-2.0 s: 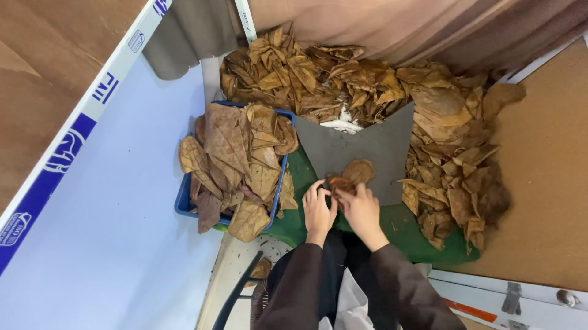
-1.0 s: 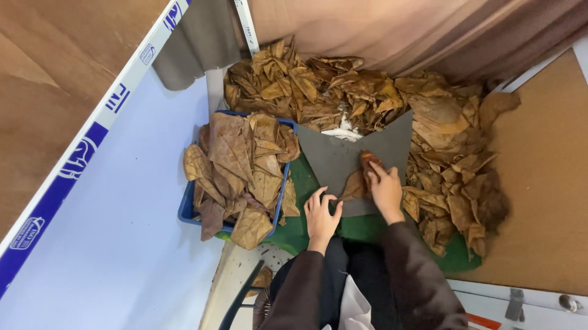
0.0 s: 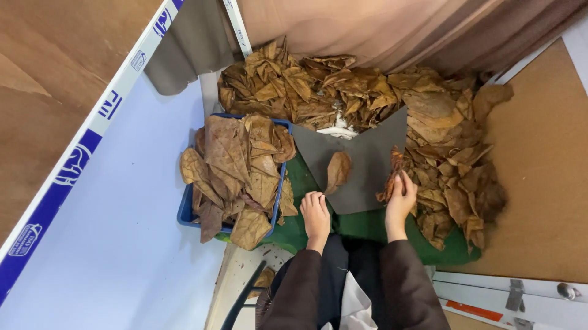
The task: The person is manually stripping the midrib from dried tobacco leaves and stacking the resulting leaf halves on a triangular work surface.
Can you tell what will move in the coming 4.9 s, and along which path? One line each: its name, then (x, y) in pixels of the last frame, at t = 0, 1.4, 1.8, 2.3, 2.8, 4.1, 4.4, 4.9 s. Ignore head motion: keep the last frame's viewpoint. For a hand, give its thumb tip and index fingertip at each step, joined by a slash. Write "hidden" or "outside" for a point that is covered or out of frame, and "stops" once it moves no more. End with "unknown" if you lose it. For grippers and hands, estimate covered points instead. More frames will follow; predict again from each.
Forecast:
reddish-brown crumpled wiping rag: (394, 172) (338, 186) (367, 160) (356, 156) (338, 168) (381, 165) stops
small dark brown tobacco leaf: (338, 171) (351, 171) (348, 177) (346, 175) (351, 169) (306, 185) (209, 183) (212, 164)
left hand: (322, 196)/(322, 197) (326, 199)/(328, 195) (327, 200)/(331, 195) (327, 199)/(329, 193) (328, 198)/(329, 193) (286, 200)/(294, 191) (185, 189)/(186, 174) (208, 179)/(195, 169)
right hand: (397, 177)/(403, 170) (340, 201)/(338, 192) (368, 171)/(368, 166) (364, 167)/(368, 159) (340, 181)/(338, 173) (380, 175)/(382, 166) stops

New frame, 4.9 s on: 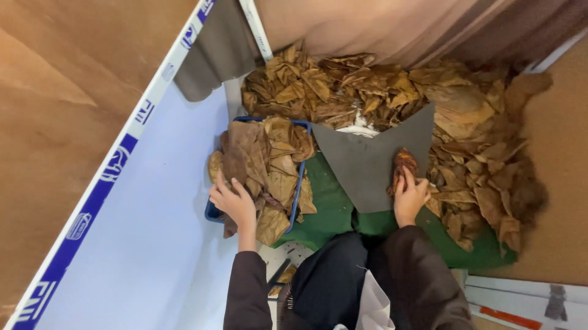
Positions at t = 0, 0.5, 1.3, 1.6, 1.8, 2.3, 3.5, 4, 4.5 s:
reddish-brown crumpled wiping rag: (403, 167) (408, 171) (411, 171) (398, 175) (398, 170) (366, 187) (373, 166) (365, 148) (366, 161)
broad oval tan tobacco leaf: (458, 103) (458, 103) (471, 109) (434, 117) (369, 169) (359, 170) (356, 174) (355, 173) (351, 170)
left hand: (232, 180)/(220, 171) (413, 151)/(415, 141) (460, 112)/(462, 96) (416, 124)/(423, 117) (356, 172)/(359, 166) (355, 197)/(354, 179) stops
right hand: (402, 177)/(405, 168) (402, 178)/(405, 170) (404, 177)/(405, 167) (396, 178)/(400, 169) (396, 183)/(398, 173) (367, 200)/(365, 191) (371, 171)/(370, 162) (362, 156)/(362, 147) (362, 169)/(362, 160)

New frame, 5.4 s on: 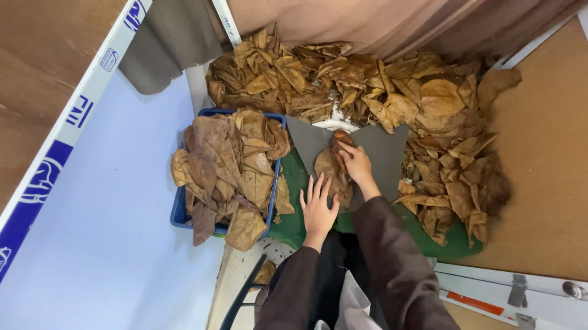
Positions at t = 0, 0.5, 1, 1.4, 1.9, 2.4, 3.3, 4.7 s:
reddish-brown crumpled wiping rag: (342, 145) (334, 142) (337, 171) (342, 181) (332, 167) (335, 178) (327, 167) (335, 173)
broad oval tan tobacco leaf: (333, 174) (327, 169) (342, 166) (341, 167) (343, 176) (342, 169) (344, 177) (346, 174)
left hand: (335, 195)/(331, 179) (335, 195)/(330, 178) (326, 183)/(329, 168) (352, 200)/(350, 188) (339, 177)/(337, 175) (351, 193)/(342, 181) (341, 180)/(334, 166) (351, 182)/(344, 170)
right hand: (339, 150)/(338, 142) (333, 151)/(329, 144) (340, 180)/(346, 169) (353, 181)/(360, 178) (352, 182)/(359, 186) (353, 182)/(359, 187) (353, 181)/(359, 188) (358, 179)/(362, 190)

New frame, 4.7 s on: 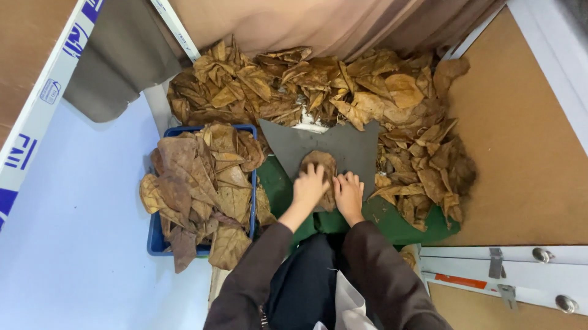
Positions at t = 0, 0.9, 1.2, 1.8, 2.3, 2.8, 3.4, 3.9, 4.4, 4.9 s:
reddish-brown crumpled wiping rag: (311, 175) (298, 167) (298, 173) (333, 194) (319, 172) (310, 155) (309, 148) (305, 151) (325, 186) (341, 179)
broad oval tan tobacco leaf: (322, 174) (335, 172) (338, 152) (331, 174) (336, 181) (332, 184) (332, 183) (331, 182) (330, 171) (328, 167)
left hand: (327, 181)/(319, 171) (302, 154)/(295, 153) (303, 160)/(295, 159) (347, 200)/(337, 193) (337, 178)/(326, 166) (326, 162)/(318, 154) (325, 160)/(317, 151) (321, 155)/(311, 150) (340, 186)/(331, 180) (334, 176)/(334, 169)
right hand: (333, 178)/(339, 188) (350, 171)/(350, 178) (328, 173)/(334, 174) (348, 185)/(349, 175) (345, 186)/(346, 178) (346, 187)/(342, 178) (346, 187)/(342, 177) (346, 187)/(342, 177) (346, 188)/(343, 176) (328, 203)/(344, 177)

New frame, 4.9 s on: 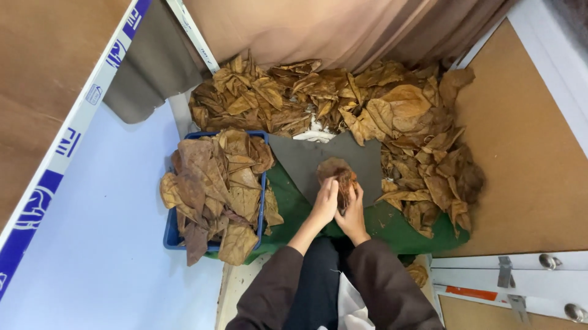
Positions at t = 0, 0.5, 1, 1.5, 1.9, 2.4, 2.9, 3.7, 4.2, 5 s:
reddish-brown crumpled wiping rag: (345, 182) (343, 186) (343, 190) (340, 157) (344, 189) (351, 193) (363, 156) (362, 181) (362, 180) (368, 183)
broad oval tan tobacco leaf: (332, 171) (332, 172) (333, 173) (333, 180) (333, 175) (334, 176) (338, 180) (338, 175) (241, 158) (239, 168)
left hand: (337, 179)/(338, 173) (329, 204)/(325, 191) (333, 205)/(326, 187) (331, 202)/(325, 185) (332, 204)/(325, 187) (331, 201)/(326, 185) (331, 201)/(330, 187) (336, 198)/(339, 196) (243, 163)/(239, 173) (391, 133)/(381, 126)
right hand: (333, 206)/(347, 181) (338, 202)/(339, 190) (337, 202)/(338, 193) (337, 160)/(339, 154) (338, 194)/(339, 183) (343, 191)/(346, 187) (359, 152)/(364, 150) (355, 188)/(364, 180) (355, 186)/(365, 180) (354, 191)/(364, 182)

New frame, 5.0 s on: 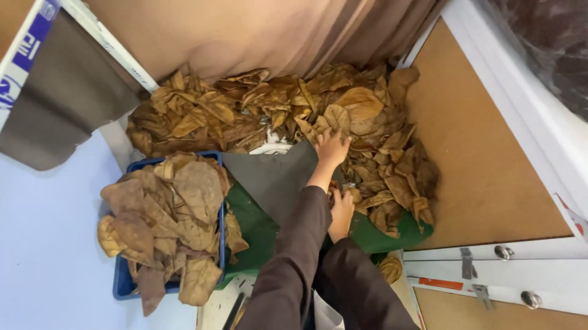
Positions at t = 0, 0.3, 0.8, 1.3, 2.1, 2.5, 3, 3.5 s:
reddish-brown crumpled wiping rag: (334, 190) (330, 188) (338, 187) (342, 186) (315, 198) (296, 223) (304, 198) (297, 181)
folded golden-brown tobacco leaf: (337, 121) (339, 121) (333, 132) (339, 133) (288, 210) stops
left hand: (350, 137)/(340, 129) (340, 129)/(335, 129) (351, 136)/(349, 133) (358, 140)/(353, 138) (282, 225)/(281, 217) (281, 232)/(282, 218) (282, 237)/(279, 219) (282, 234)/(276, 218)
right hand: (322, 200)/(331, 190) (322, 199)/(330, 189) (321, 197)/(329, 190) (320, 197)/(329, 189) (312, 210)/(311, 197) (299, 235)/(294, 226) (305, 207)/(301, 200) (302, 186)/(295, 179)

